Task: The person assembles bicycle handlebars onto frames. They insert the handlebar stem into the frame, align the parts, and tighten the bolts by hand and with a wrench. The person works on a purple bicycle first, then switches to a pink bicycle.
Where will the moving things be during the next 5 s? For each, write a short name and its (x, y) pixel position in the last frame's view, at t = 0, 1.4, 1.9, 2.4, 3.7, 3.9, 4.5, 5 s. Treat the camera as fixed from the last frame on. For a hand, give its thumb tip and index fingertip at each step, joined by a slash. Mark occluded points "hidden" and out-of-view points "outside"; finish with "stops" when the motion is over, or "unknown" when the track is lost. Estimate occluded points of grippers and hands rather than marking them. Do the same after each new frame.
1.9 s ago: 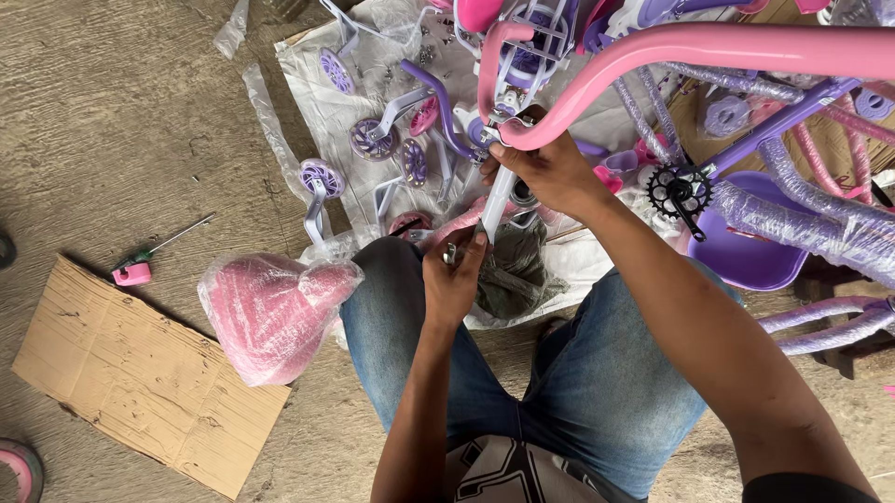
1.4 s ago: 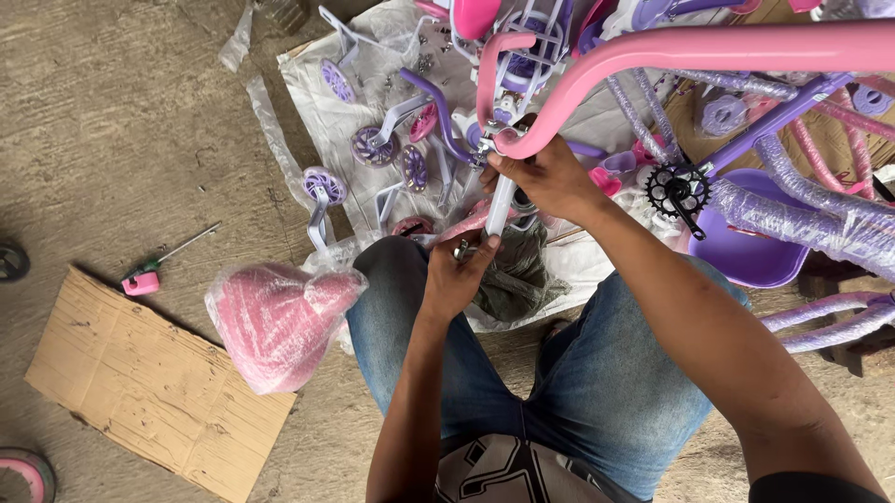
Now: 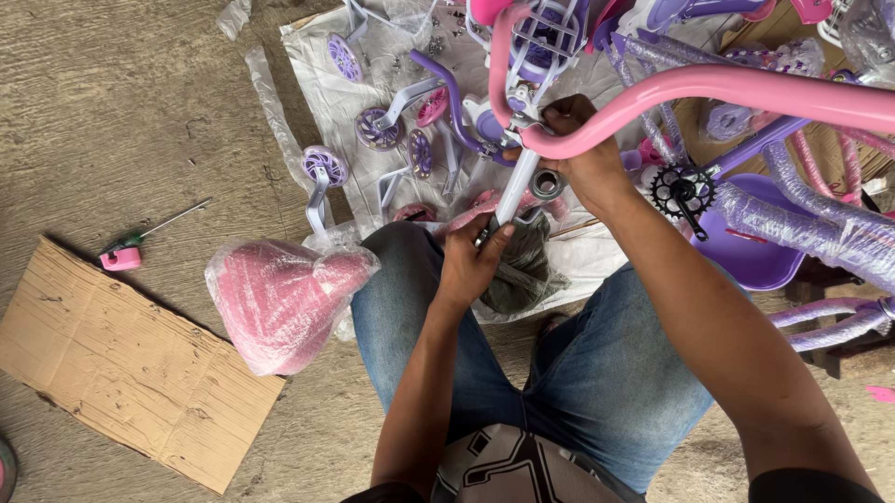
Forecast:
small metal wrench: (482, 236) (476, 234) (464, 231) (458, 229) (466, 231) (464, 230) (469, 226) (473, 257)
left hand: (511, 228)/(504, 228) (503, 221)/(485, 214) (498, 216)/(481, 208) (496, 215)/(481, 204) (502, 224)/(485, 210) (502, 224)/(485, 208) (505, 224)/(493, 211) (475, 219)/(495, 208)
right hand: (542, 123)/(549, 120) (551, 110)/(543, 111) (542, 113)/(546, 111) (546, 110)/(536, 105) (525, 142)/(526, 114) (523, 143)/(524, 111) (518, 146)/(526, 118) (517, 146)/(521, 127)

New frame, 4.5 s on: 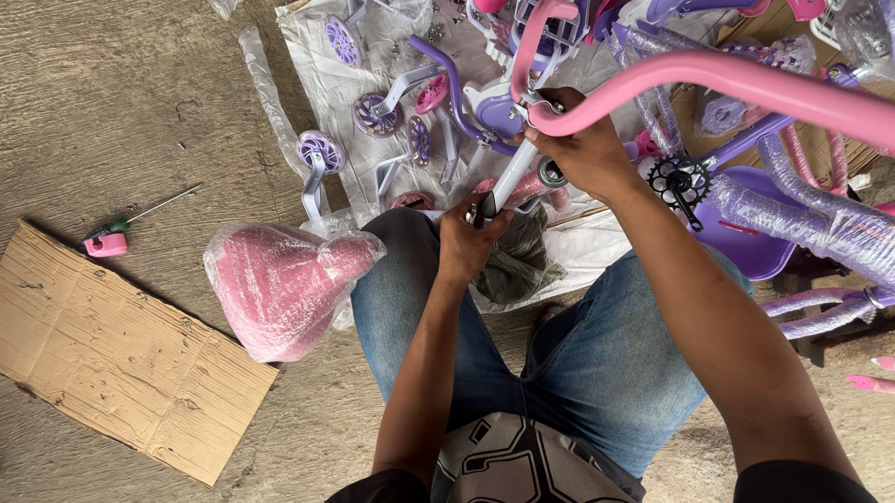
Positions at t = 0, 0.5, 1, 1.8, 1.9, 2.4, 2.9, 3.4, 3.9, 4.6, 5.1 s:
small metal wrench: (473, 214) (477, 244) (482, 276) (483, 274) (483, 275) (484, 276) (483, 276) (474, 220) (468, 216) (459, 207) (459, 208)
left hand: (510, 212)/(497, 199) (479, 206)/(500, 195) (484, 209)/(503, 207) (489, 209)/(506, 206) (490, 209)/(506, 207) (489, 210)/(506, 210) (485, 209)/(504, 210) (502, 208)/(504, 209) (501, 209)/(500, 206) (496, 201)/(493, 185) (489, 199)/(491, 186)
right hand: (527, 131)/(535, 104) (525, 132)/(529, 113) (524, 132)/(528, 115) (525, 132)/(530, 114) (525, 132)/(529, 113) (555, 102)/(544, 100) (552, 101)/(555, 107) (553, 108)/(551, 93) (554, 106)/(547, 99) (558, 106)/(561, 104) (560, 101)/(547, 94)

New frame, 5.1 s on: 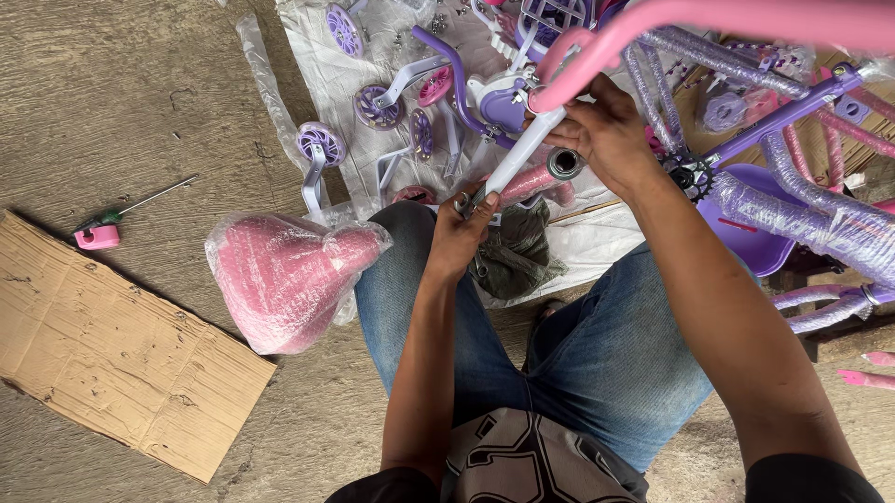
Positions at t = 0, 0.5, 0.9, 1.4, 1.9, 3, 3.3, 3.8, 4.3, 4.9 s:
pink handlebar with white stem: (541, 101) (548, 105) (548, 102) (551, 102) (549, 102) (553, 101) (554, 103) (563, 106) (563, 110) (555, 113)
left hand: (495, 195)/(496, 182) (501, 198)/(497, 175) (501, 196)/(496, 171) (491, 191)/(487, 185) (494, 194)/(487, 187) (497, 196)/(489, 182) (497, 194)/(490, 180) (493, 191)/(487, 177) (483, 186)/(478, 170) (436, 157)/(446, 142)
right hand: (570, 97)/(556, 90) (573, 96)/(562, 106) (575, 92)/(563, 94) (574, 94)/(570, 95) (573, 93)/(566, 95) (585, 98)/(584, 90) (586, 96)/(581, 90) (596, 97)/(590, 98) (584, 104)/(575, 97) (575, 106)/(563, 90)

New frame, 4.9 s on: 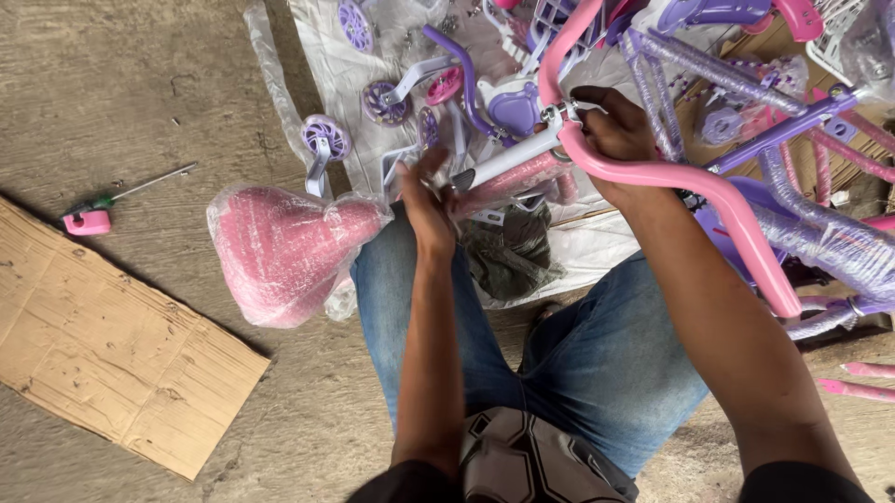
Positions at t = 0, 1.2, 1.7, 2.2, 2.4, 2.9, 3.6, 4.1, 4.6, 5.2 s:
pink handlebar with white stem: (565, 120) (659, 185) (580, 143) (569, 143) (581, 138) (561, 155) (565, 149) (560, 148) (566, 146) (572, 146)
small metal wrench: hidden hidden hidden hidden (525, 203) (520, 183) (516, 183) (512, 182) (517, 181) (523, 177)
pink bicycle frame with wrapped saddle: (482, 196) (505, 243) (506, 260) (493, 252) stops
left hand: (445, 157)/(455, 143) (513, 241)/(512, 242) (505, 240)/(489, 238) (496, 213)/(487, 204) (534, 206)/(529, 180) (535, 176)/(545, 154) (539, 173)/(546, 145) (536, 172)/(543, 145) (540, 172)/(547, 145) (548, 170)/(554, 144)
right hand: (585, 114)/(574, 98) (683, 180)/(672, 160) (604, 144)/(596, 127) (591, 146)/(579, 123) (598, 148)/(589, 120) (582, 150)/(568, 130) (586, 166)/(579, 144) (589, 158)/(577, 154) (597, 163)/(582, 152) (603, 161)/(587, 153)

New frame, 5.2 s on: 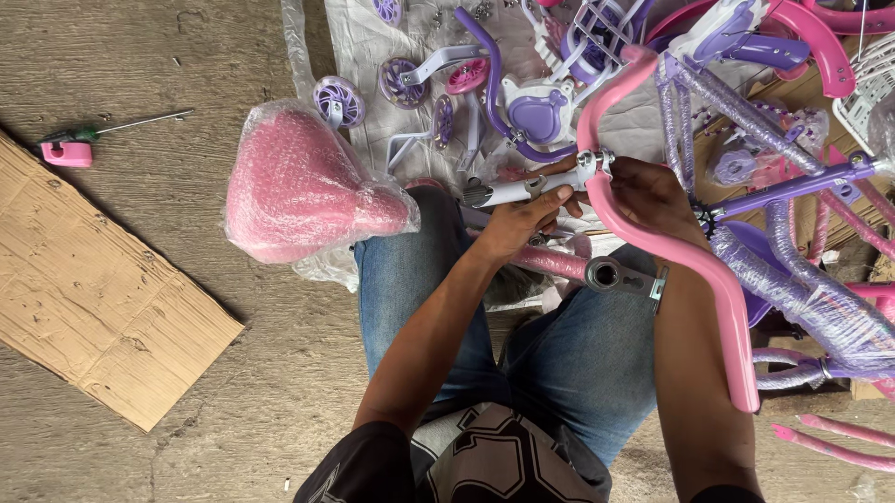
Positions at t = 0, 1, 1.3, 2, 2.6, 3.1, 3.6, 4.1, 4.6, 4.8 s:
pink handlebar with white stem: (593, 166) (576, 179) (577, 179) (580, 180) (580, 178) (616, 173) (635, 169) (645, 184) (657, 231) (658, 245)
small metal wrench: (538, 190) (522, 208) (520, 207) (524, 208) (529, 202) (565, 201) (475, 215) hidden hidden hidden
left hand: (566, 188)/(576, 161) (551, 206)/(561, 172) (551, 207)/(562, 171) (553, 208)/(567, 175) (554, 203)/(563, 182) (593, 206)/(591, 189) (503, 220)/(512, 203) (498, 174)/(495, 169) (447, 202)/(446, 196) (444, 189)/(443, 188)
right hand: (620, 186)/(605, 175) (605, 200)/(595, 184) (605, 210)/(598, 182) (606, 201)/(593, 188) (581, 212)/(570, 184) (616, 212)/(614, 149) (652, 200)/(615, 186) (665, 213)/(632, 181) (668, 262)/(649, 227) (671, 276)/(652, 232)

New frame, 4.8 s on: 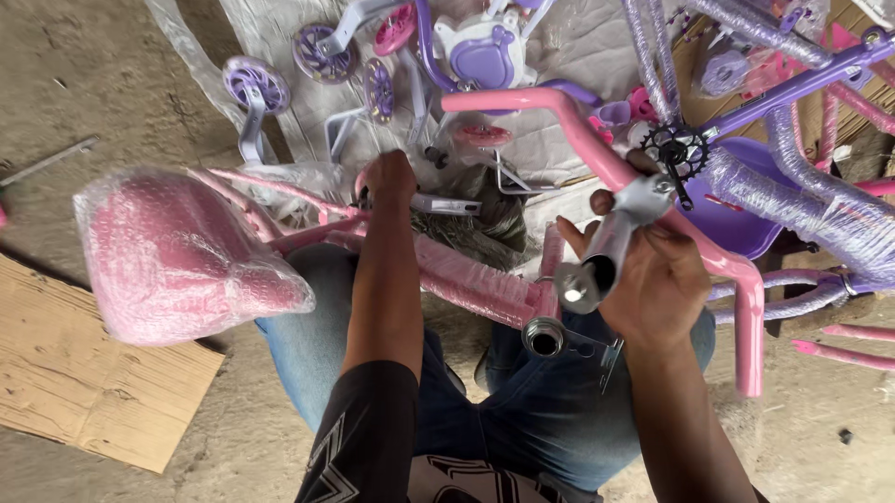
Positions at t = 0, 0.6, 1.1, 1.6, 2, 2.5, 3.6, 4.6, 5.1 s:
pink handlebar with white stem: (645, 197) (660, 204) (662, 223) (676, 228) (680, 226) (670, 135) (652, 101) (646, 101) (643, 100)
left hand: (403, 163)/(402, 160) (444, 157)/(447, 160) (457, 157)/(452, 148) (444, 166)/(439, 158) (439, 170)/(438, 160) (489, 205)/(479, 209) (569, 246)/(513, 191) (570, 227)/(562, 162) (568, 224)/(557, 160)
right hand: (665, 233)/(635, 183) (677, 236)/(653, 186) (673, 259)/(655, 192) (685, 261)/(670, 184) (690, 259)/(676, 188) (676, 170)/(667, 102) (654, 142)/(647, 57) (634, 138)/(629, 63) (632, 135)/(618, 70)

